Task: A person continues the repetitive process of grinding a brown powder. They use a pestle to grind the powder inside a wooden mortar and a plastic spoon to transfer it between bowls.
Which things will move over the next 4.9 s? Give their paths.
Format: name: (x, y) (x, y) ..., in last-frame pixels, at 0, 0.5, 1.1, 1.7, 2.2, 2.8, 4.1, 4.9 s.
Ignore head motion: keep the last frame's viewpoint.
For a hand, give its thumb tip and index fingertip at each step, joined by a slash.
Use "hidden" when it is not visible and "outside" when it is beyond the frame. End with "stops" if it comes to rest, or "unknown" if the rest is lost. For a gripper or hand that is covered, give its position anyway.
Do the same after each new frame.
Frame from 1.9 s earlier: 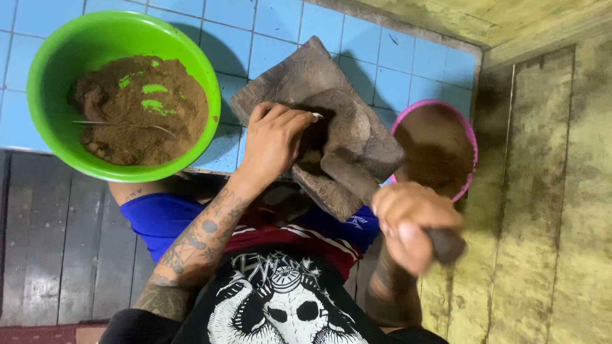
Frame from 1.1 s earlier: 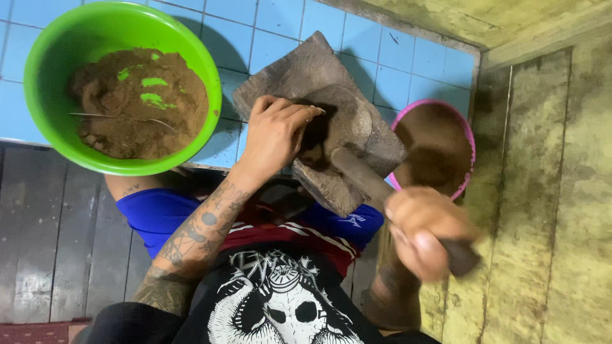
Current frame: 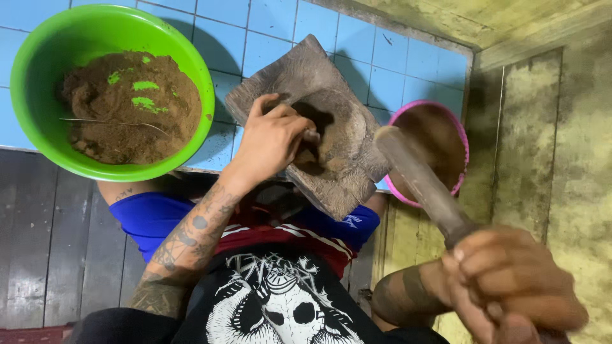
dark wooden pestle: (454, 225) (337, 176) (415, 212) (437, 210) (347, 159) (469, 207) (356, 161) (361, 175)
small white plastic spoon: (310, 134) (320, 111) (337, 115) (339, 109) (340, 103) (342, 140) (307, 108) (312, 114)
left hand: (295, 133)/(310, 128) (317, 115)/(319, 113) (334, 113)/(332, 118) (327, 139)/(330, 137) (331, 109)/(331, 114) (324, 146)/(329, 145) (300, 111)/(306, 108) (304, 116)/(309, 118)
right hand: (493, 296)/(488, 303) (321, 173)/(329, 191) (415, 242)/(413, 243) (443, 233)/(439, 242) (342, 147)/(349, 166) (483, 235)/(472, 245) (351, 157)/(352, 170) (377, 179)/(379, 193)

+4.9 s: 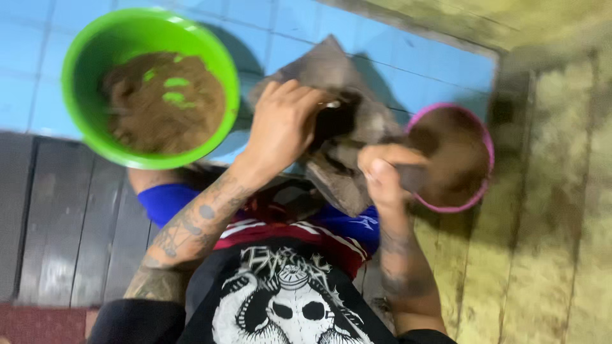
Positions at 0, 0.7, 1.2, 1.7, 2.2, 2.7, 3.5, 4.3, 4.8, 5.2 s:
dark wooden pestle: (375, 164) (469, 213) (364, 168) (412, 194) (395, 194) (411, 190) (466, 207) (482, 210) (378, 149) (464, 192)
small white plastic spoon: (329, 103) (349, 108) (345, 119) (354, 107) (361, 119) (341, 111) (349, 122) (337, 113) (329, 108) (352, 128)
left hand: (321, 105)/(326, 108) (340, 108)/(340, 112) (341, 117)/(341, 122) (351, 106)/(352, 106) (354, 126)/(359, 123) (341, 107)/(342, 108) (346, 116)/(341, 116) (340, 135)/(336, 131) (325, 108)/(324, 109) (340, 128)/(341, 137)
right hand: (391, 168)/(393, 183) (469, 247)/(458, 258) (360, 166)/(364, 183) (405, 204)/(402, 216) (396, 197)/(389, 209) (417, 190)/(402, 202) (469, 232)/(455, 237) (470, 227)/(470, 242) (373, 132)/(380, 154) (464, 215)/(463, 226)

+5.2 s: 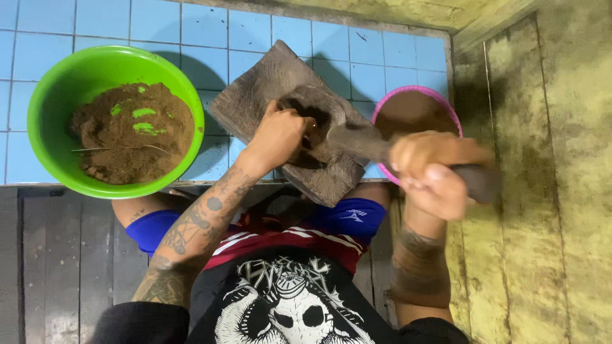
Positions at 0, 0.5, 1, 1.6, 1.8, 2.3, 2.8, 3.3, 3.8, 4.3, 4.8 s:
dark wooden pestle: (406, 158) (344, 134) (403, 158) (331, 155) (326, 151) (329, 156) (399, 166) (329, 143) (402, 170) (331, 158) (377, 180)
small white plastic spoon: (312, 125) (279, 105) (309, 116) (276, 110) (282, 109) (290, 100) (308, 134) (291, 110) (308, 131) (292, 114) (299, 110)
left hand: (301, 128)/(303, 136) (277, 103)/(283, 102) (297, 125)/(300, 128) (273, 104)/(274, 107) (278, 111)/(281, 110) (287, 100)/(288, 98) (304, 132)/(305, 135) (291, 109)/(292, 108) (303, 125)/(306, 131) (291, 113)/(292, 115) (290, 110)/(295, 112)
right hand: (410, 178)/(414, 189) (338, 119)/(347, 132) (411, 175)/(412, 188) (326, 139)/(330, 153) (316, 145)/(326, 163) (323, 155)/(332, 171) (385, 169)/(393, 191) (322, 130)/(332, 149) (397, 188)/(398, 199) (325, 150)/(336, 170) (377, 206)/(379, 219)

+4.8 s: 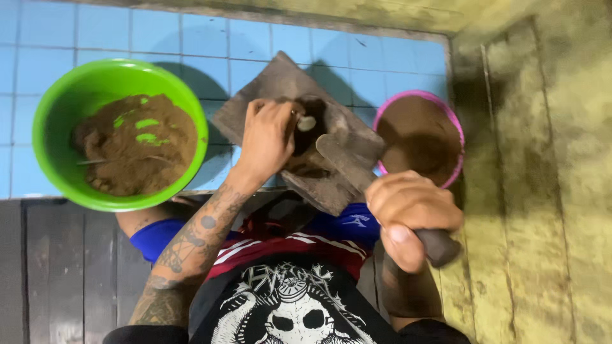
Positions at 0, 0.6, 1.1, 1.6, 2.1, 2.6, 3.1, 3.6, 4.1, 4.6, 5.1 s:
dark wooden pestle: (382, 194) (364, 196) (322, 164) (368, 169) (335, 151) (366, 156) (331, 150) (411, 190) (334, 145) (411, 168) (343, 146)
small white plastic spoon: (300, 118) (307, 122) (276, 115) (310, 133) (296, 112) (298, 142) (300, 110) (300, 139) (300, 113) (301, 130) (311, 123)
left hand: (291, 119)/(296, 120) (306, 129)/(307, 127) (277, 119)/(278, 116) (301, 137)/(301, 142) (294, 111)/(293, 114) (292, 135)/(297, 142) (294, 119)/(297, 117) (295, 134)/(295, 133) (292, 121)/(294, 123) (297, 128)/(301, 130) (310, 126)/(312, 127)
right hand: (383, 221)/(384, 233) (374, 209)/(372, 220) (331, 176)/(335, 188) (367, 180)/(379, 196) (332, 145)/(343, 159) (345, 152)/(357, 170) (322, 146)/(335, 163) (409, 209)/(415, 220) (320, 141)/(336, 157) (408, 187)/(414, 195) (323, 141)/(337, 157)

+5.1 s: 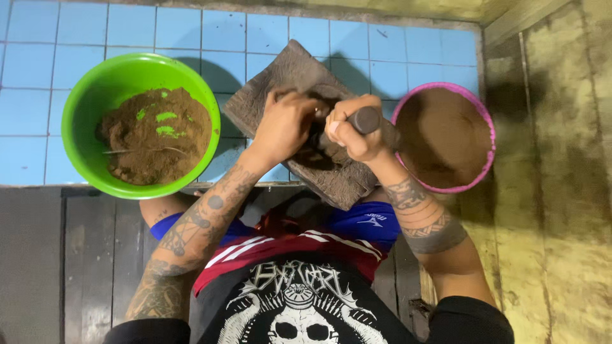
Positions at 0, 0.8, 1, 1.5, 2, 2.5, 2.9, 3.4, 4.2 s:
dark wooden pestle: (348, 131) (327, 127) (340, 135) (363, 143) (378, 134) (331, 132) (375, 134) (352, 143) (350, 157)
small white plastic spoon: (318, 110) (292, 94) (319, 107) (310, 92) (297, 99) (283, 106) (315, 104) (315, 92) (291, 107)
left hand: (317, 113)/(320, 115) (291, 98)/(295, 94) (317, 110)/(319, 111) (304, 92)/(304, 95) (305, 130)/(306, 130) (273, 108)/(279, 102) (309, 109)/(315, 108) (300, 86)/(308, 86) (285, 105)/(282, 111)
right hand: (326, 125)/(342, 143) (311, 121)/(326, 140) (324, 128)/(341, 148) (346, 146)/(360, 163) (350, 131)/(374, 152) (320, 124)/(338, 143) (363, 128)/(380, 149) (339, 146)/(354, 161) (336, 169)/(351, 185)

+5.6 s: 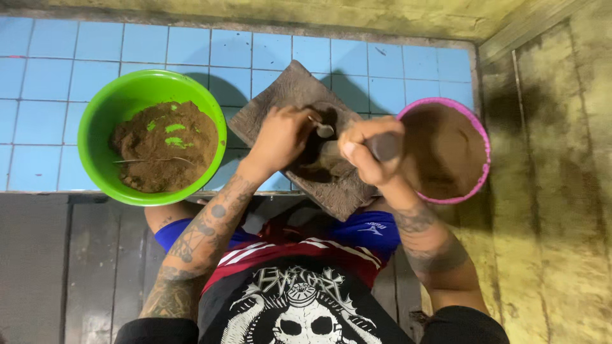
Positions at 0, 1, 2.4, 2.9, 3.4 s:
dark wooden pestle: (359, 150) (343, 152) (328, 158) (344, 168) (333, 170)
small white plastic spoon: (319, 126) (300, 116) (302, 118) (305, 140) (302, 127)
left hand: (310, 127)/(312, 126) (297, 120)/(299, 123) (296, 124)/(301, 118) (296, 143)/(298, 146) (299, 130)/(300, 128)
right hand: (344, 141)/(357, 161) (330, 152)/(345, 177) (343, 147)/(359, 154) (342, 183)/(347, 184) (326, 174)/(333, 187)

